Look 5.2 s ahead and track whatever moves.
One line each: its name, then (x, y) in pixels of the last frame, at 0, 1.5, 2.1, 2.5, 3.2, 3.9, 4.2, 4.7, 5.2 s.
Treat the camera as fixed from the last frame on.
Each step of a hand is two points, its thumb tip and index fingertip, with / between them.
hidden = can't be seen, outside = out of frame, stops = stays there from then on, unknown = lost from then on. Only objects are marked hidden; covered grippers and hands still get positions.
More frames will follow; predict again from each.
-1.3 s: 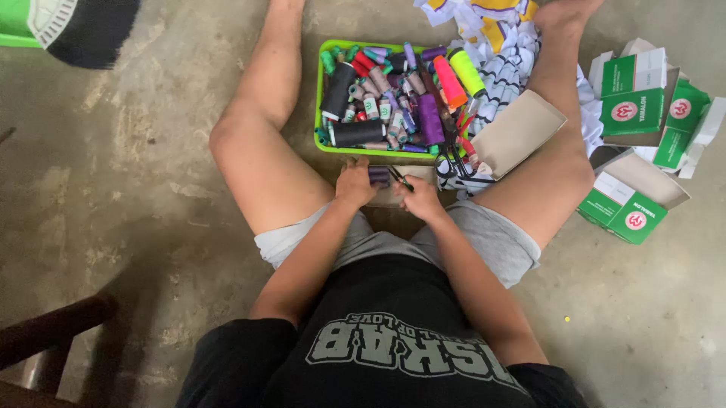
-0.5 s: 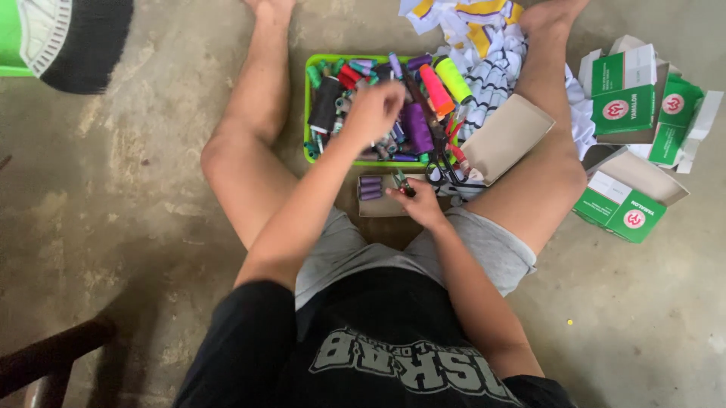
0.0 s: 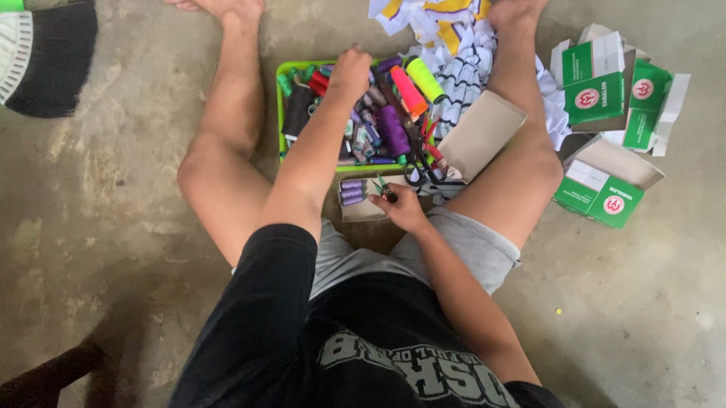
red-handled thread snips: (385, 190) hidden (391, 213) (407, 224) (417, 223) (402, 214) (365, 195) (363, 227) (371, 219)
lavender thread spool: hidden hidden (366, 239) (363, 227) (371, 229) (348, 208) (350, 201) (357, 204) (374, 210)
left hand: (359, 77)/(362, 72) (383, 215)/(372, 230) (367, 245)/(364, 236) (363, 229)/(364, 220) (372, 227)/(374, 222) (353, 209)/(351, 193) (342, 192)/(352, 193) (350, 197)/(360, 206) (369, 200)/(380, 208)
right hand: (370, 196)/(390, 203) (361, 192)/(358, 194) (373, 207)/(381, 206) (376, 230)/(373, 215) (383, 228)/(383, 217) (388, 213)/(373, 212) (364, 211)/(360, 179) (348, 256)/(336, 224) (376, 359)/(316, 312)

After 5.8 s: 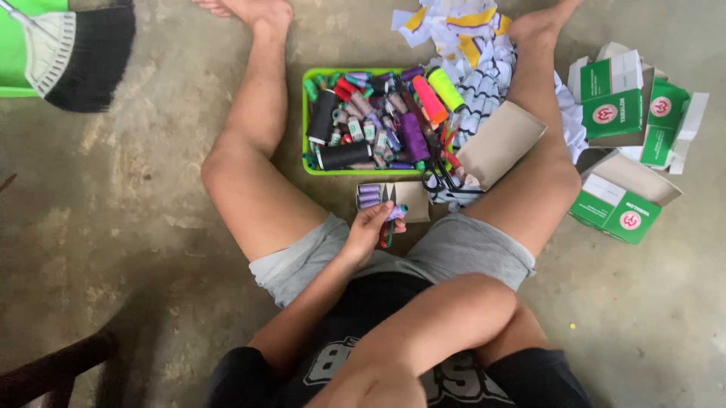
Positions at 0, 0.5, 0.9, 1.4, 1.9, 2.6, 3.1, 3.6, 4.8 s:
red-handled thread snips: (389, 218) (393, 219) (390, 216) (387, 213) (387, 211) (372, 182) (361, 191) (367, 195) (429, 207)
lavender thread spool: (395, 212) (400, 218) (420, 260) (399, 235) (394, 230) (402, 186) (402, 181) (407, 183) (388, 183)
left hand: (390, 205)/(400, 210) (395, 206)/(402, 216) (423, 244)/(422, 250) (398, 224)/(391, 232) (396, 217)/(392, 231) (377, 186)/(388, 189) (386, 190)/(388, 169) (392, 192)/(396, 174) (390, 197)/(372, 164)
right hand: (351, 383)/(295, 378) (423, 204)/(419, 186) (405, 192)/(410, 167) (393, 250)/(397, 217) (401, 228)/(398, 221) (410, 194)/(410, 181) (417, 187)/(417, 172) (381, 216)/(382, 191) (399, 200)/(402, 185)

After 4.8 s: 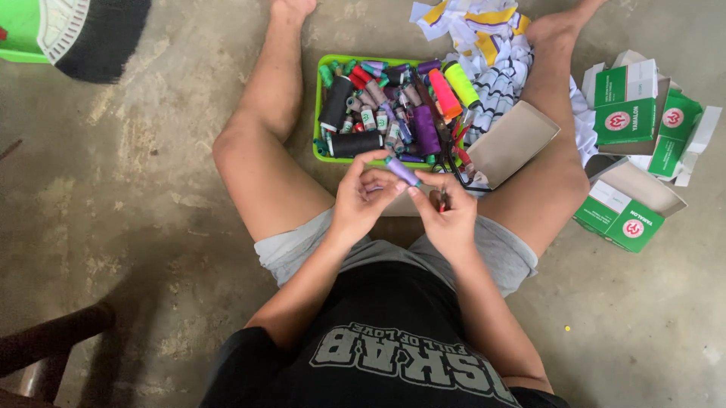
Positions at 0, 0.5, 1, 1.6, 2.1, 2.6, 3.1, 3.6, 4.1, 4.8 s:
red-handled thread snips: (442, 198) (457, 189) (429, 208) (424, 209) (425, 209) (419, 212) (423, 215) (414, 218) (433, 192) (439, 187)
lavender thread spool: (403, 171) (411, 167) (401, 177) (403, 173) (401, 178) (392, 180) (397, 178) (389, 179) (386, 183) (397, 186)
left hand: (403, 186)/(387, 152) (404, 189)/(391, 156) (403, 198)/(391, 159) (404, 182)/(387, 135) (399, 191)/(397, 156) (396, 189)/(397, 167) (395, 184)/(394, 164) (395, 193)/(399, 172) (397, 196)/(394, 168) (402, 198)/(405, 176)
right hand: (412, 189)/(417, 174) (420, 185)/(422, 173) (413, 193)/(417, 182) (413, 193)/(415, 185) (411, 195)/(414, 183) (402, 195)/(405, 188) (408, 195)/(411, 192) (405, 196)/(403, 192) (403, 194)/(403, 188) (418, 182)/(407, 194)

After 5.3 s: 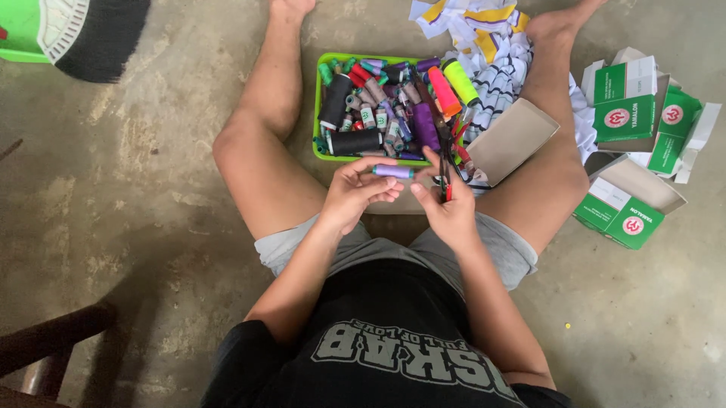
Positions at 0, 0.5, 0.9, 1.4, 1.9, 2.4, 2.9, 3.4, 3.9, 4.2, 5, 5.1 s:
red-handled thread snips: (445, 179) (436, 185) (446, 183) (439, 191) (427, 199) (427, 200) (441, 194) (433, 201) (444, 188) (451, 181) (447, 180) (445, 180)
lavender thread spool: (392, 171) (396, 175) (407, 165) (402, 170) (390, 175) (394, 175) (405, 169) (400, 172) stops
left hand: (395, 183)/(397, 161) (399, 188)/(402, 166) (402, 195)/(390, 156) (401, 182)/(394, 145) (398, 185)/(390, 160) (396, 188)/(390, 159) (392, 183)/(387, 151) (400, 184)/(392, 151) (403, 189)/(401, 161) stops
right hand: (416, 184)/(429, 149) (410, 184)/(411, 160) (415, 174)/(419, 160) (411, 179)/(416, 166) (401, 185)/(402, 177) (404, 184)/(404, 176) (414, 179)/(420, 171) (407, 184)/(412, 176) (414, 184)/(416, 173) stops

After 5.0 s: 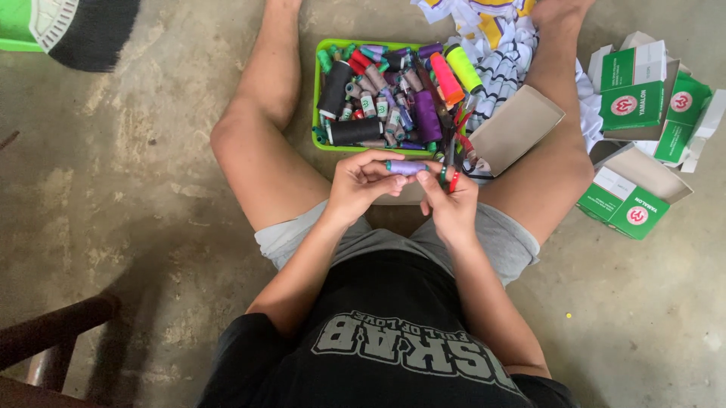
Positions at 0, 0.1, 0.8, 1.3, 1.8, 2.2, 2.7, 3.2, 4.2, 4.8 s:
red-handled thread snips: (449, 170) (447, 170) (448, 174) (441, 177) (442, 177) (441, 177) (430, 178) (424, 179) (448, 176) (431, 177)
left hand: (405, 182)/(403, 155) (404, 181)/(401, 154) (400, 180)/(404, 152) (401, 176)/(398, 158) (402, 183)/(400, 158) (399, 175)/(399, 157) (396, 176)/(394, 153) (395, 180)/(394, 156) (395, 181)/(395, 159) (351, 145)/(350, 140)
right hand: (421, 173)/(420, 162) (419, 172)/(416, 164) (420, 174)/(419, 166) (416, 175)/(418, 166) (417, 175)/(418, 166) (414, 174)/(416, 166) (418, 180)/(424, 157) (421, 181)/(418, 163) (424, 176)/(427, 165) (415, 171)/(418, 177)

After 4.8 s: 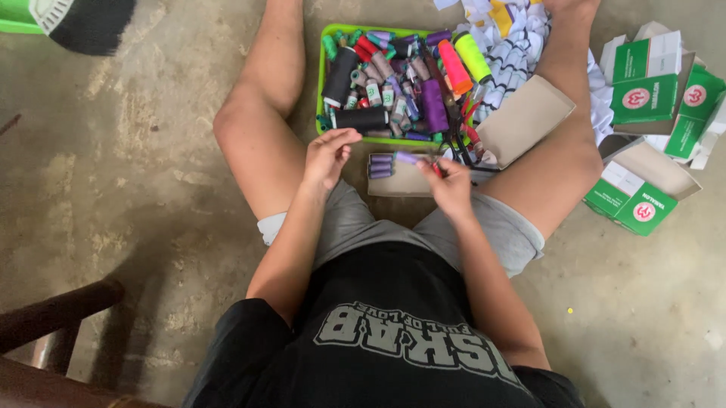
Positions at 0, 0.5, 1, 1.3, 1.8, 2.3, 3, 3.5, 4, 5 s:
red-handled thread snips: (436, 168) (406, 175) (399, 175) (397, 174) (416, 168) (416, 167) (419, 167) (417, 164) (423, 163) (388, 136)
lavender thread spool: (407, 159) (389, 183) (385, 182) stops
lavender thread spool: (394, 86) (394, 86) (394, 86) (394, 86) (394, 86) (394, 86) (398, 87) (400, 88) (397, 86) (387, 111)
left hand: (355, 134)/(354, 129) (369, 166)/(369, 163) (371, 192)/(376, 196) (372, 189)/(374, 190) (366, 145)/(370, 141) (367, 116)/(366, 99) (403, 75)/(402, 77) (396, 89)/(400, 78) (386, 90)/(386, 73) (375, 103)/(390, 110)
right hand: (420, 162)/(423, 167) (399, 186)/(403, 182) (393, 187)/(397, 181) (393, 184)/(394, 182) (407, 174)/(408, 170) (407, 169)/(411, 170) (409, 169)/(413, 171) (410, 170)/(415, 172) (414, 161)/(415, 164) outside/(703, 255)

